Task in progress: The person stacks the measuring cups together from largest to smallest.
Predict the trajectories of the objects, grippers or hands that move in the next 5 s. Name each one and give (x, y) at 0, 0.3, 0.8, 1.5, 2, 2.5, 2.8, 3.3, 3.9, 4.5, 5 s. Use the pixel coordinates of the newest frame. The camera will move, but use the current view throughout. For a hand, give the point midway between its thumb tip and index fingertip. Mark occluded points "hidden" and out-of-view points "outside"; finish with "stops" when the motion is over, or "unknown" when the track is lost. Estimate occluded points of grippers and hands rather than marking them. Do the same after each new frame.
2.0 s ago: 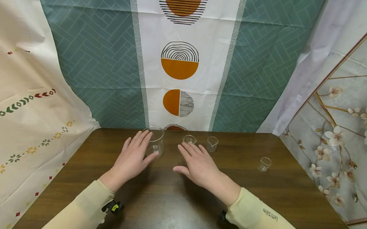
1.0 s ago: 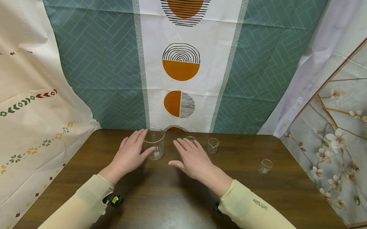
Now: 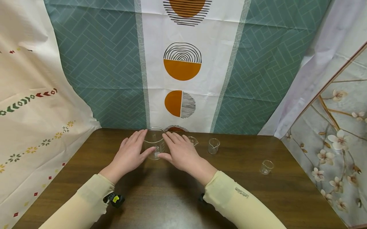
large glass beaker: (156, 144) (156, 144) (156, 144) (159, 149) (161, 152) (164, 156) (166, 159) (169, 162) (172, 166) (175, 169) (175, 173)
right hand: (159, 145) (157, 145) (159, 146) (162, 151) (165, 155) (169, 160) (171, 163) (175, 166) (180, 171) (183, 175) (185, 180)

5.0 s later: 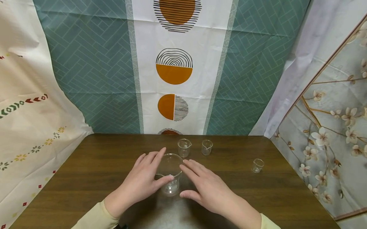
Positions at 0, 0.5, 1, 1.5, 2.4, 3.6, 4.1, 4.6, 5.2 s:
right hand: (179, 180) (181, 182) (181, 182) (181, 182) (182, 183) (183, 180) (187, 170) (188, 160) (187, 155)

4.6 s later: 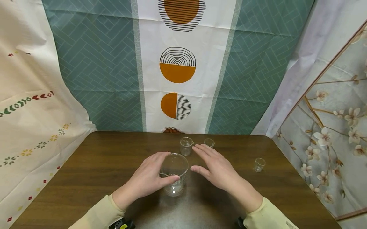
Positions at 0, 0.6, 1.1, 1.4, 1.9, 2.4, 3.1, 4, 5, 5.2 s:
right hand: (191, 158) (189, 153) (188, 150) (188, 149) (188, 147) (188, 146) (188, 145) (185, 142) stops

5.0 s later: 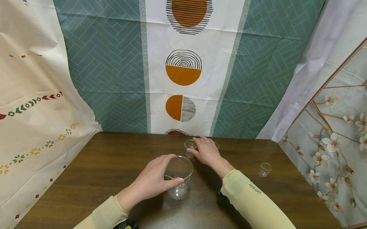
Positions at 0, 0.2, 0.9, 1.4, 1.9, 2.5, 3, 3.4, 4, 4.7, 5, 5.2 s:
medium glass beaker: (190, 149) (190, 149) (190, 149) (190, 150) (192, 150) (194, 152) (196, 153) (197, 154) (199, 153) stops
right hand: (189, 144) (189, 144) (188, 145) (188, 146) (189, 147) (191, 149) (193, 151) (194, 151) (196, 151) stops

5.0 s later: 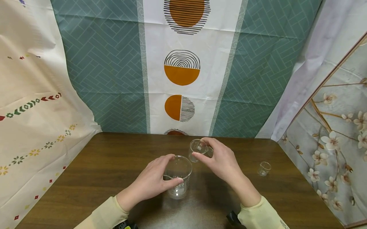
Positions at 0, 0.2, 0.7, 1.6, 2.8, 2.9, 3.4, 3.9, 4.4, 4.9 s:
medium glass beaker: (197, 151) (197, 151) (195, 150) (186, 150) (183, 152) (183, 152) (182, 158) (182, 164) (180, 168) (180, 172)
right hand: (196, 148) (195, 148) (194, 147) (184, 148) (180, 148) (180, 149) (180, 154) (178, 161) (177, 165) (177, 168)

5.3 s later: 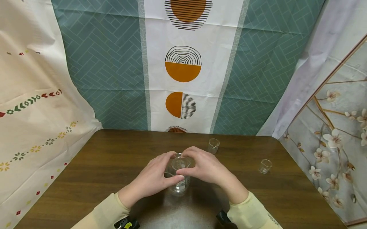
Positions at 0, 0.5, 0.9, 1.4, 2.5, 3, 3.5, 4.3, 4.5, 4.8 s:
medium glass beaker: (181, 170) (180, 170) (179, 170) (178, 171) (178, 174) (179, 179) stops
right hand: (177, 165) (177, 166) (176, 166) (176, 169) (176, 171) (176, 172) (177, 169) (184, 160) (185, 159) (187, 157)

